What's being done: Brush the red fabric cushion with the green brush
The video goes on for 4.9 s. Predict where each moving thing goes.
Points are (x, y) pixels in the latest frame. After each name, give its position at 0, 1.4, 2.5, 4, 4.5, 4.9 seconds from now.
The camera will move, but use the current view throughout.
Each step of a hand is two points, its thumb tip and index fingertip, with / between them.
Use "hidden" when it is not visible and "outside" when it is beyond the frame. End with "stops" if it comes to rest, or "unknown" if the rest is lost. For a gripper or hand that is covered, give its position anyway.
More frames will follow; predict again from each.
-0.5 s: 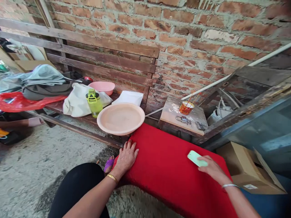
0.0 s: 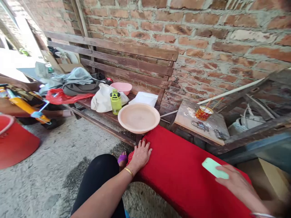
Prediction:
light green scrub brush: (215, 169) (181, 155) hidden (148, 155) (230, 206) (199, 190)
left hand: (150, 149)/(149, 142) (143, 144)/(145, 141) (142, 143)/(144, 141) (138, 147)/(139, 147) (137, 148)/(139, 147) (138, 151)/(138, 149)
right hand: (219, 178)/(215, 171) (184, 163)/(181, 157) unknown

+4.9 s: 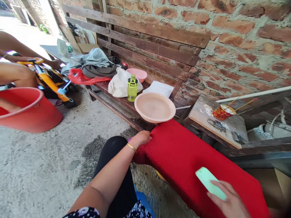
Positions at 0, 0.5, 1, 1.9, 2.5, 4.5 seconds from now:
light green scrub brush: (208, 186) (177, 165) (213, 196) outside outside (218, 195)
left hand: (150, 139)/(149, 137) (147, 145)/(148, 140) (151, 143)/(148, 139) (155, 137)/(149, 135) (158, 137)/(153, 131) (150, 138)/(150, 134)

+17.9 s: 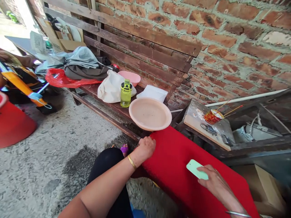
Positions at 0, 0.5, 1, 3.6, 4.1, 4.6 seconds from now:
light green scrub brush: (197, 170) (181, 166) (163, 165) (173, 172) (166, 173) hidden
left hand: (153, 147)/(152, 145) (148, 142)/(149, 144) (151, 146)/(150, 144) (158, 148)/(152, 137) (158, 148)/(153, 137) (158, 146)/(151, 137)
right hand: (200, 179)/(194, 170) (186, 178)/(179, 169) (171, 179)/(164, 168) (179, 184)/(174, 172) (170, 185)/(167, 174) unknown

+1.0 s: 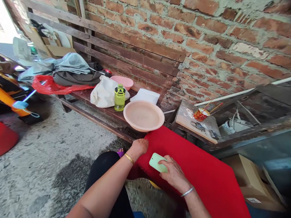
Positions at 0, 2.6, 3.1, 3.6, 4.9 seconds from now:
light green scrub brush: (159, 163) (169, 169) (162, 170) hidden (199, 168)
left hand: (147, 146)/(146, 145) (154, 148)/(148, 137) (153, 148)/(148, 138) (153, 145)/(147, 138) (153, 144)/(146, 137)
right hand: (167, 175)/(160, 166) (174, 179)/(169, 168) (166, 180)/(163, 171) unknown

